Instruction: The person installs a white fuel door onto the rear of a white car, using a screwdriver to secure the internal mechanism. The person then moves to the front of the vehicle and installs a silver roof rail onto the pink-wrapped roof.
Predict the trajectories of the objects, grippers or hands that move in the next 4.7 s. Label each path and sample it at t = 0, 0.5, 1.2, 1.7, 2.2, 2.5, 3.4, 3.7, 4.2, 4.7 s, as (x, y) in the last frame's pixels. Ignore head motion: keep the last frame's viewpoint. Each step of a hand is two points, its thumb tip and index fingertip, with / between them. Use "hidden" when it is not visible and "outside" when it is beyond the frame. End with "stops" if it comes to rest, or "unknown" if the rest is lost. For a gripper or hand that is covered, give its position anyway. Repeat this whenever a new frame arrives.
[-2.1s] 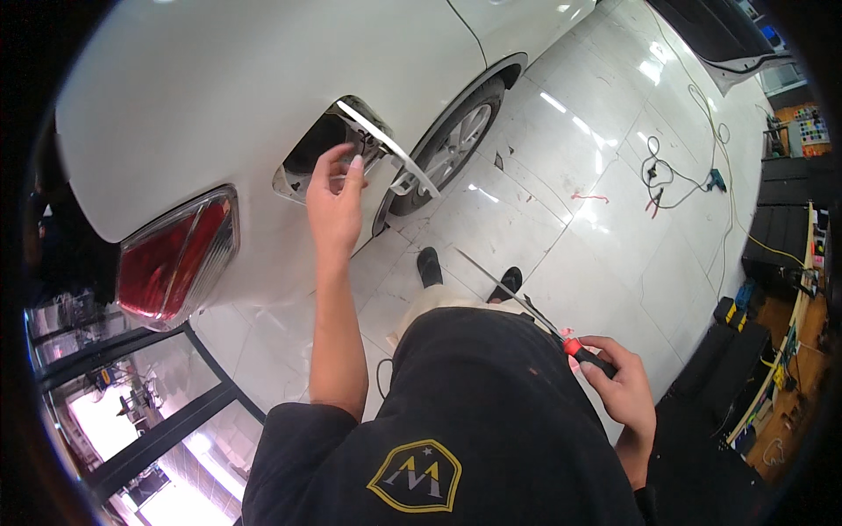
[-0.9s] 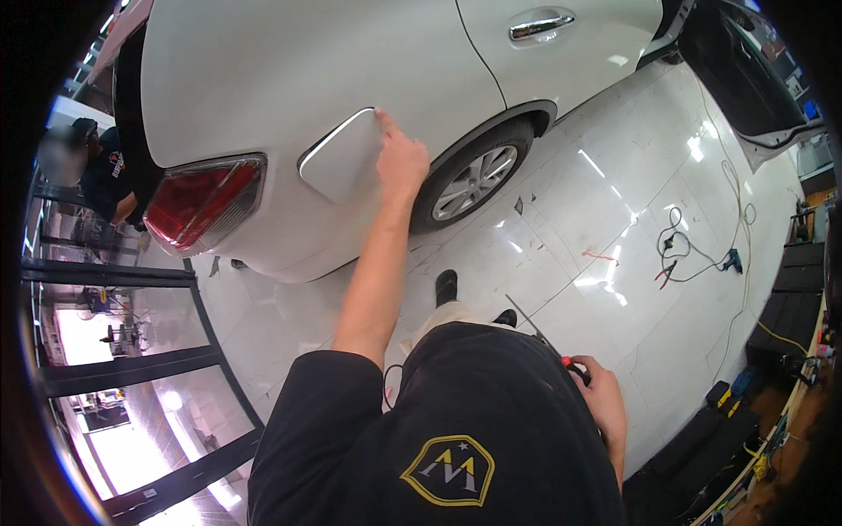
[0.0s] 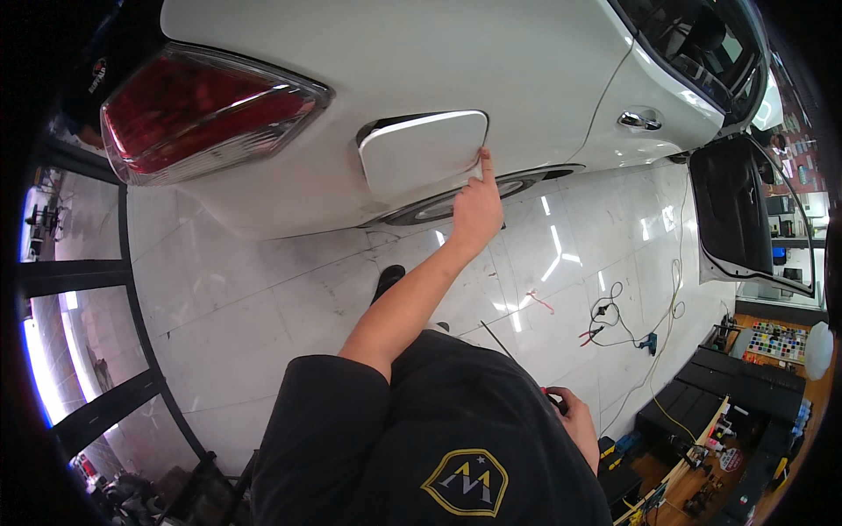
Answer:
white fuel door: (421, 154) (431, 160) (437, 167) (437, 167) (439, 162) (433, 158) (424, 149) (424, 149) (424, 149) (427, 156)
red and black screwdriver: (524, 368) (503, 354) (487, 348) (479, 336) (469, 330) (468, 332) (472, 337) (467, 335) stops
left hand: (488, 198)/(477, 149) (476, 213)/(477, 167) (433, 256)/(439, 227) (394, 235)/(392, 240) (386, 196)/(398, 217) (392, 191)/(400, 208) (349, 137)/(335, 176) (332, 131)/(325, 177) (337, 127)/(325, 159) (359, 198)/(349, 194)
right hand: (548, 404)/(550, 392) (530, 389)/(534, 380) (512, 383)/(515, 373) (504, 372)/(507, 362) (495, 362)/(500, 353) (493, 364)/(497, 354) (494, 367)/(496, 359) (490, 364)/(493, 355) (487, 360)/(489, 351) (487, 354)/(490, 346)

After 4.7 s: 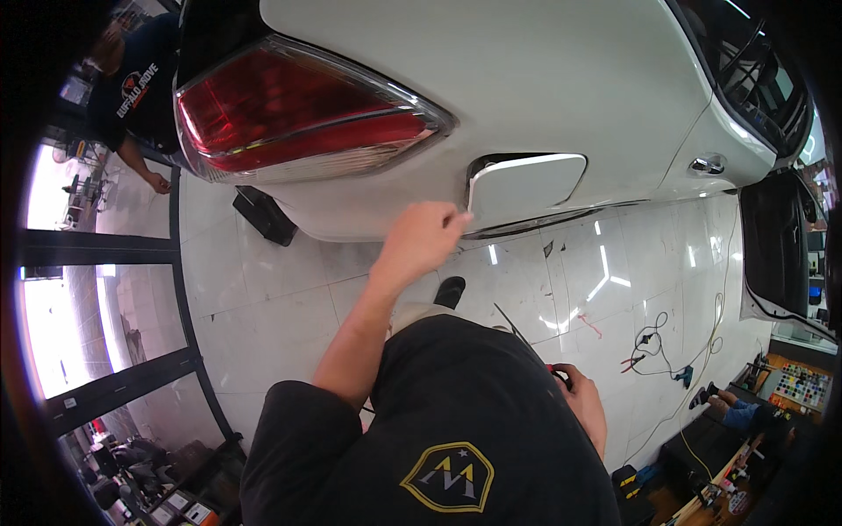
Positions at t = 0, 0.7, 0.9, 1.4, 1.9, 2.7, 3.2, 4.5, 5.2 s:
white fuel door: (525, 188) (570, 206) (567, 207) (491, 165) (461, 141) (461, 141) (461, 141) (461, 141) hidden
red and black screwdriver: (537, 355) (542, 363) (541, 369) (557, 384) (562, 426) (573, 512) hidden hidden hidden
left hand: (459, 223)/(446, 217) (570, 276)/(547, 269) (566, 270)/(542, 270) (448, 171)/(428, 184) (470, 318)/(462, 319) (681, 333)/(677, 328) (650, 435)/(645, 427) (580, 448)/(574, 456) (631, 341)/(626, 344)
right hand: (556, 378)/(557, 370) (558, 386)/(558, 377) (556, 392)/(556, 383) (566, 404)/(564, 397) (563, 436)/(556, 438) (565, 513)/(567, 510) outside (657, 371)/(657, 370) (687, 328)/(685, 333)

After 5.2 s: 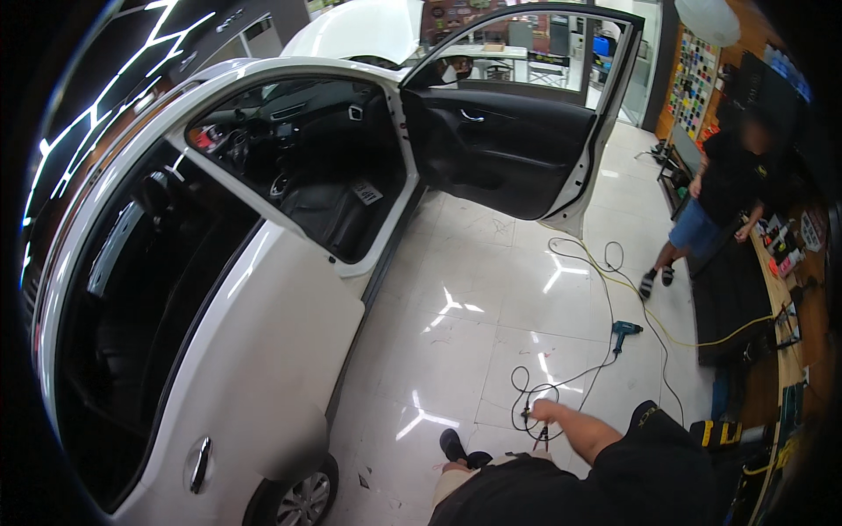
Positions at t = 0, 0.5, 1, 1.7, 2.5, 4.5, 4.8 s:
white front car door: (507, 138) (507, 138) (507, 138) (409, 141) (372, 163) stops
left hand: (403, 519)/(408, 521) (343, 417)/(350, 426) (452, 341)/(449, 344) (451, 203)/(434, 200) (413, 154)/(413, 164) (547, 424)/(550, 420) (499, 490)/(506, 484)
right hand: (528, 413)/(536, 414) (638, 122)/(636, 123) unknown

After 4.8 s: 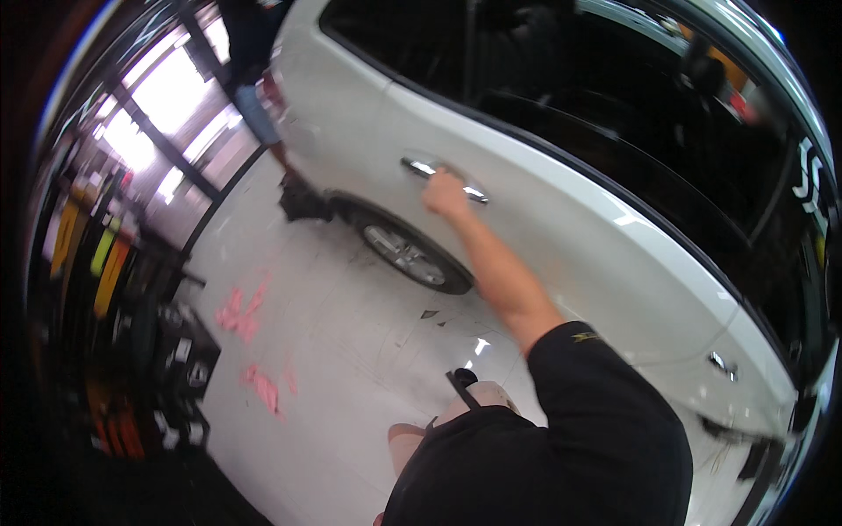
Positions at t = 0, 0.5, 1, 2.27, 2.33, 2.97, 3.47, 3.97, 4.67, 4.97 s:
white rear car door: (553, 210) (554, 264) (476, 436) (600, 479) (593, 488) hidden hidden hidden hidden hidden
left hand: (401, 479)/(405, 484) (248, 225)/(250, 232) (257, 399)/(292, 369) unknown
right hand: (431, 197)/(442, 183) (375, 269)/(393, 253) (403, 485)/(413, 479) outside outside (674, 139)/(677, 150) (726, 2)/(729, 19) outside unknown

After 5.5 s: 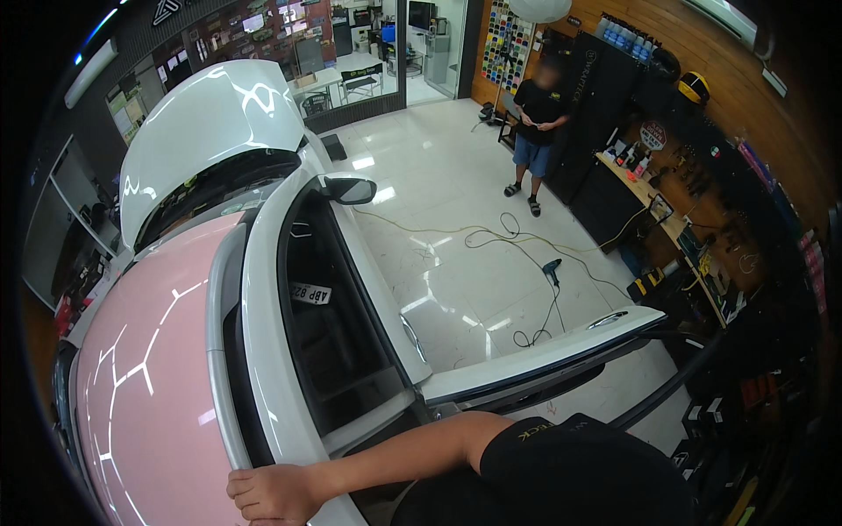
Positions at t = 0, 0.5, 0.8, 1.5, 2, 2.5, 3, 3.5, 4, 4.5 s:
right hand: outside/(263, 522) outside/(263, 522) outside/(261, 522) outside/(259, 521) outside/(259, 520) outside/(259, 520) outside/(259, 520) (257, 520)/(259, 515) (256, 476)/(247, 471) (204, 422)/(194, 404)

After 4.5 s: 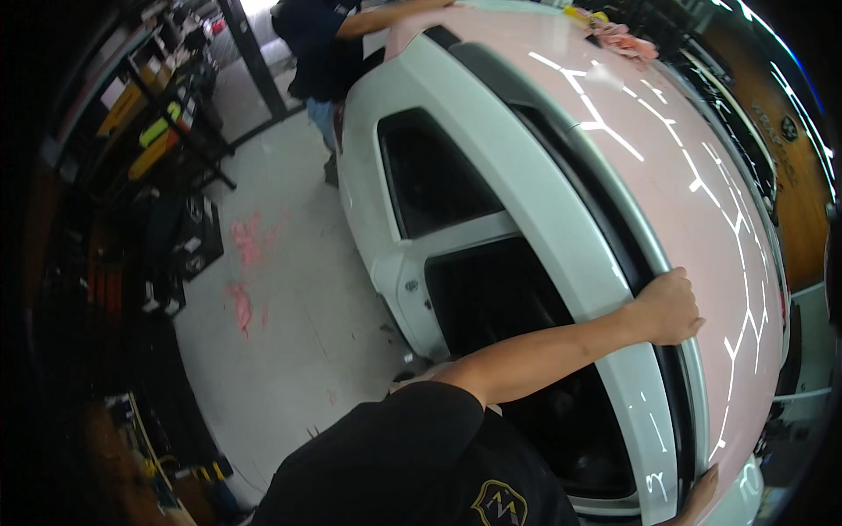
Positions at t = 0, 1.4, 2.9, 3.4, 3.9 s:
left hand: (691, 314)/(665, 312) (686, 297)/(667, 297) (707, 338)/(704, 317) (576, 310)/(613, 284) (412, 393)/(430, 379)
right hand: (715, 455)/(717, 453) (697, 440)/(697, 445) unknown

